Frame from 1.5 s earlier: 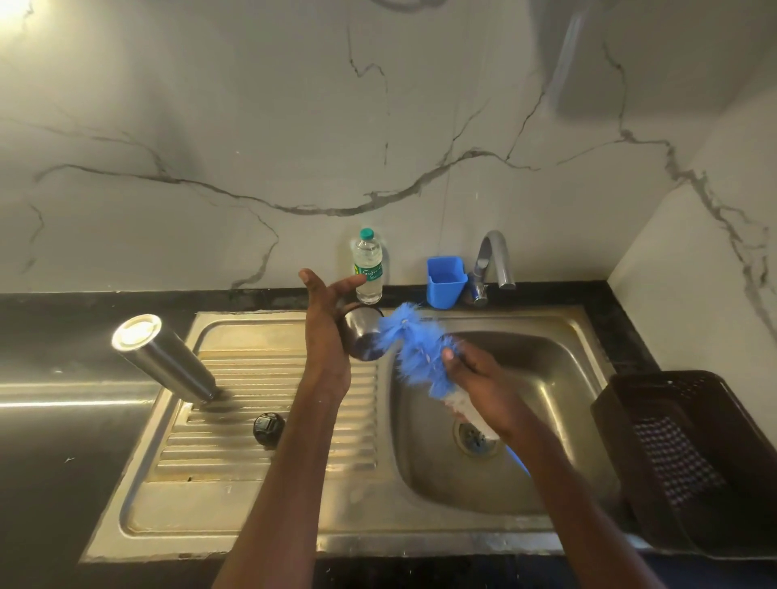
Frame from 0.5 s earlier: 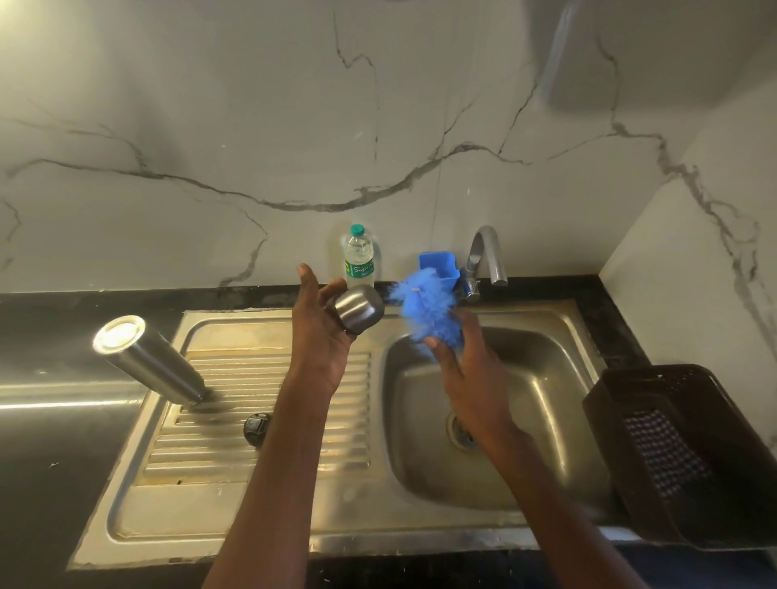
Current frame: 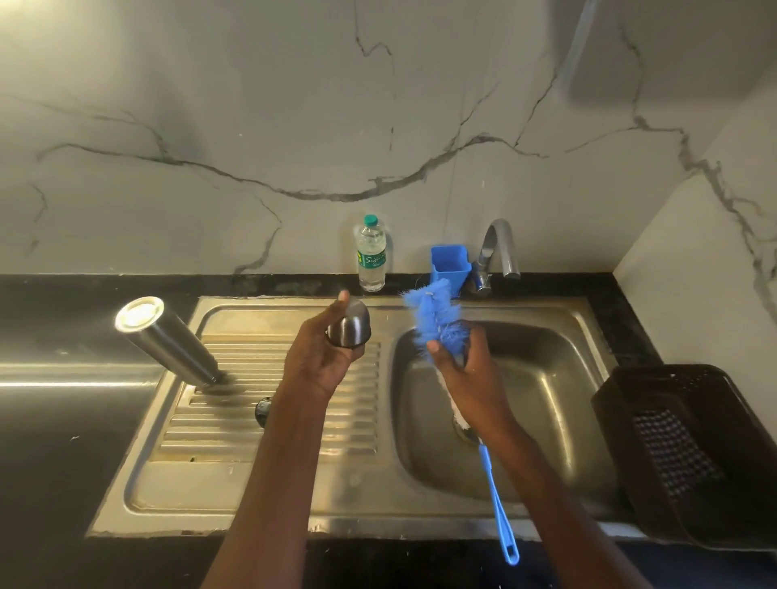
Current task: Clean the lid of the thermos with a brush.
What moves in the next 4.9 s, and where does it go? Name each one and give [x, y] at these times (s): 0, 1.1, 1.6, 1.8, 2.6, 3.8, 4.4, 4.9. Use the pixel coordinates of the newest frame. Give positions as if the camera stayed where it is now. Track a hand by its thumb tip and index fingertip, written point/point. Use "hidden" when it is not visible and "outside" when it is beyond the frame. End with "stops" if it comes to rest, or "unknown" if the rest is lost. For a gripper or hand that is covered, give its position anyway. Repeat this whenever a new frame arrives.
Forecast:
steel thermos cup lid: [348, 324] [230, 376] [248, 356] [258, 359] [261, 367] stops
black thermos stopper: [263, 410] [263, 410] [263, 410] [263, 410] [264, 410] [379, 327] [390, 322] [395, 313]
blue bottle brush: [439, 325] [344, 383] [317, 360] [307, 356] [334, 377] [426, 337] [431, 332] [441, 362]
left hand: [355, 300]/[352, 303] [259, 381]/[226, 367] [262, 364]/[241, 346] [276, 372]/[255, 355] [283, 404]/[268, 401] [360, 326]/[379, 327] [382, 309]/[402, 327] [387, 286]/[387, 312]
right hand: [431, 345]/[449, 329] [328, 433]/[348, 383] [324, 389]/[334, 371] [314, 386]/[322, 375] [348, 412]/[356, 395] [439, 376]/[444, 341] [473, 391]/[459, 340] [498, 400]/[473, 350]

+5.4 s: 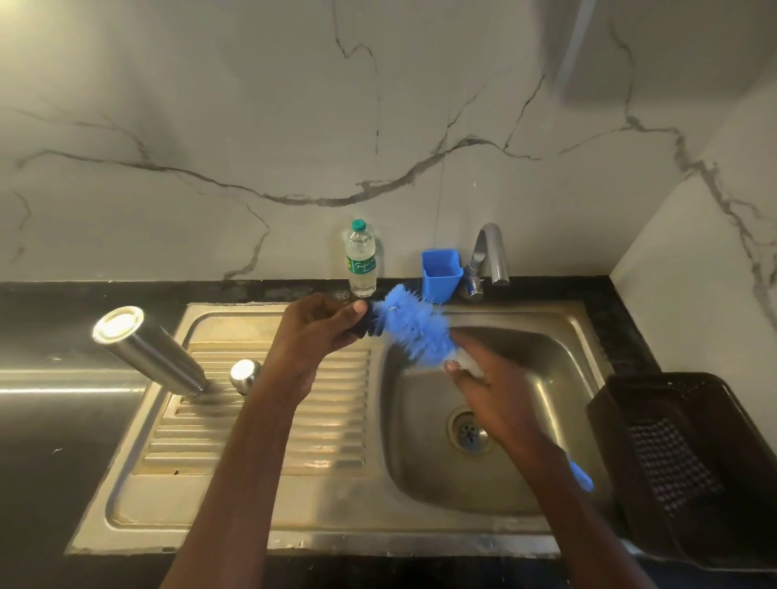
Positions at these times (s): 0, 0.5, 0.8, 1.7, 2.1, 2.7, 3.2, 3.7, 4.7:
black thermos stopper: [365, 318] [377, 321] [381, 320] [375, 315] [380, 309] [369, 304] [365, 310] [370, 311] [365, 319]
blue bottle brush: [420, 329] [431, 331] [435, 334] [423, 333] [423, 358] [427, 314] [414, 329] [419, 334] [408, 341]
left hand: [361, 309]/[352, 318] [359, 322]/[367, 300] [364, 320]/[371, 298] [361, 317]/[371, 301] [360, 312]/[370, 292] [359, 306]/[371, 304] [350, 301]/[367, 285] [355, 296]/[382, 289] [358, 301]/[394, 301]
right hand: [446, 364]/[447, 330] [463, 359]/[459, 337] [467, 363]/[464, 340] [455, 363]/[456, 336] [453, 368]/[451, 351] [454, 364]/[456, 328] [447, 359]/[448, 323] [442, 366]/[441, 345] [426, 373]/[423, 364]

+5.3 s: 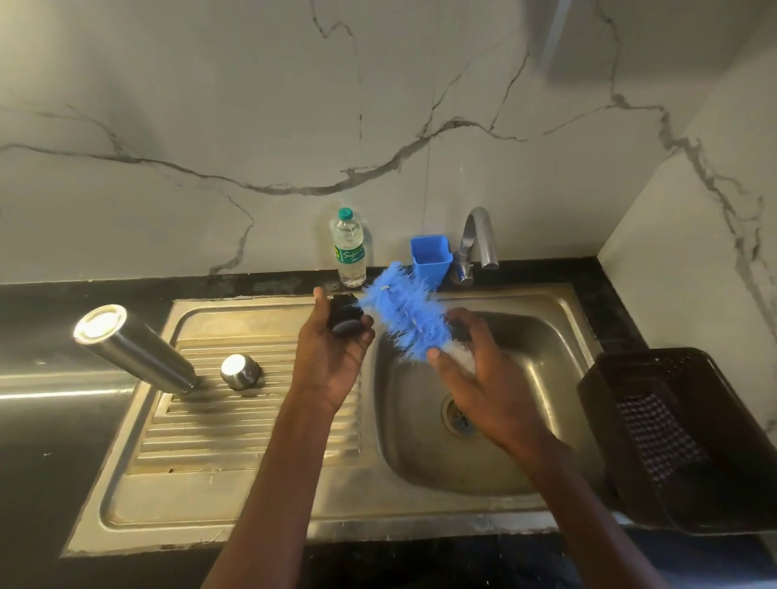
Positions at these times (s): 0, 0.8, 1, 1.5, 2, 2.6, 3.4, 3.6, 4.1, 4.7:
black thermos stopper: [345, 315] [371, 308] [363, 300] [352, 317] [345, 319] [332, 341] [345, 340] [343, 339] [341, 331] [339, 345]
blue bottle brush: [412, 316] [413, 309] [427, 345] [409, 327] [400, 333] [390, 362] [416, 352] [403, 340] [413, 339] [410, 353]
left hand: [333, 294]/[356, 298] [342, 280]/[391, 303] [322, 276]/[371, 301] [319, 280]/[352, 309] [346, 325]/[351, 332] [339, 349]/[345, 353] [318, 291]/[336, 326] [331, 285]/[334, 327] [315, 285]/[325, 317] [317, 319]/[339, 349]
right hand: [437, 350]/[449, 316] [451, 362]/[448, 317] [455, 381]/[454, 336] [444, 359]/[441, 327] [440, 377]/[427, 332] [428, 403]/[419, 360] [449, 374]/[440, 366] [438, 370]/[436, 376] [444, 365]/[445, 374] [435, 380]/[432, 358]

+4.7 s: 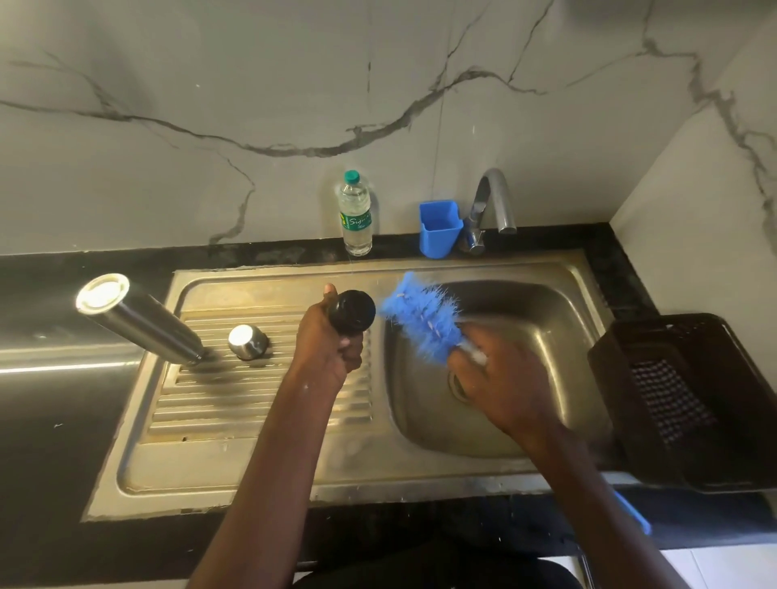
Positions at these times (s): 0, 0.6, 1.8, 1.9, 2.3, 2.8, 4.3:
black thermos stopper: [352, 312] [343, 316] [361, 310] [362, 308] [374, 297] [398, 294] [384, 291]
blue bottle brush: [427, 319] [401, 336] [407, 304] [418, 311] [429, 296] [444, 296] [452, 271]
left hand: [329, 286]/[353, 316] [310, 299]/[352, 321] [325, 261]/[353, 299] [327, 260]/[358, 299] [351, 264]/[380, 281] [391, 284]/[382, 275] [372, 288]/[363, 282]
right hand: [455, 346]/[450, 324] [444, 369]/[431, 328] [432, 338]/[430, 306] [439, 329]/[437, 308] [448, 326]/[459, 313] [476, 318]/[468, 336] [478, 320]/[500, 289]

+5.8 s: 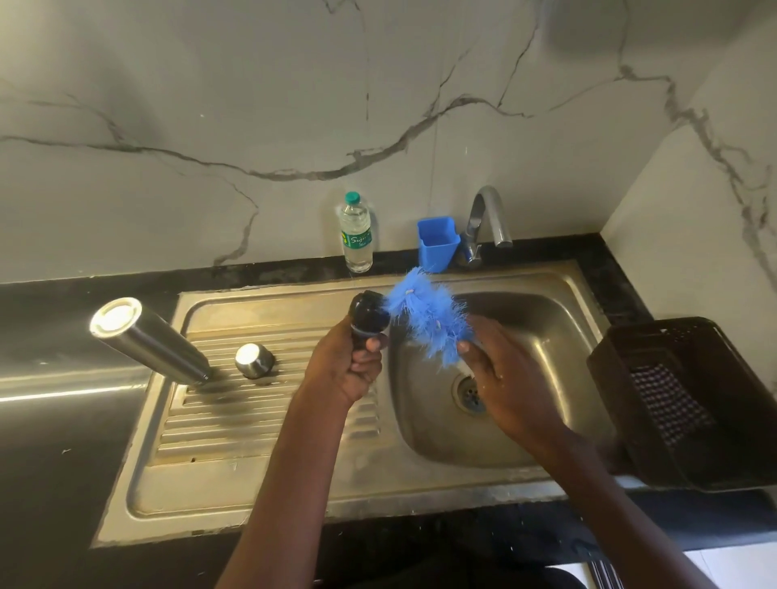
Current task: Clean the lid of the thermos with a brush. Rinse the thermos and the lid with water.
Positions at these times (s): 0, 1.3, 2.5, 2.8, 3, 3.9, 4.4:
black thermos stopper: [369, 313] [374, 340] [334, 322] [309, 368] [300, 363] [312, 354] [312, 354]
blue bottle brush: [432, 317] [412, 324] [410, 353] [379, 377] [347, 362] [428, 231] [441, 197]
left hand: [369, 324]/[377, 324] [352, 331]/[374, 333] [317, 323]/[347, 331] [327, 376]/[310, 360] [315, 376]/[309, 365] [366, 323]/[358, 293] [375, 345]/[370, 309]
right hand: [466, 342]/[457, 322] [451, 353]/[442, 332] [445, 380]/[442, 351] [394, 386]/[392, 382] [357, 373]/[360, 375] [434, 225]/[421, 221] [433, 175]/[425, 185]

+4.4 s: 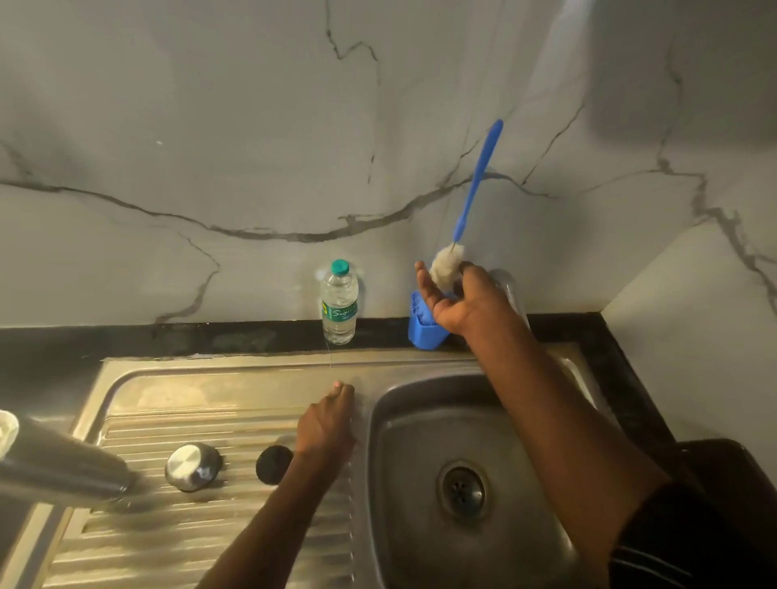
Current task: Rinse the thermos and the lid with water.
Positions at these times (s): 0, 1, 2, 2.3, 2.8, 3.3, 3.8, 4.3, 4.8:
blue bottle brush: [444, 272] [451, 281] [444, 295] stops
steel thermos body: [55, 464] [55, 464] [55, 464] [55, 464] [40, 466] [246, 445] [440, 452] [485, 422] [478, 430]
left hand: [352, 441]/[349, 394] [359, 437]/[352, 385] outside/[202, 580] outside/[127, 578] [118, 582]/[121, 570] [148, 532]/[172, 523] [458, 453]/[441, 420] [457, 366]/[461, 360] [475, 340]/[476, 343]
right hand: [442, 254]/[431, 265] [449, 276]/[470, 276] [313, 547]/[298, 515] [136, 550]/[139, 486] outside [275, 456]/[314, 422] [460, 494]/[468, 459] [475, 444]/[493, 411] [468, 435]/[486, 405]

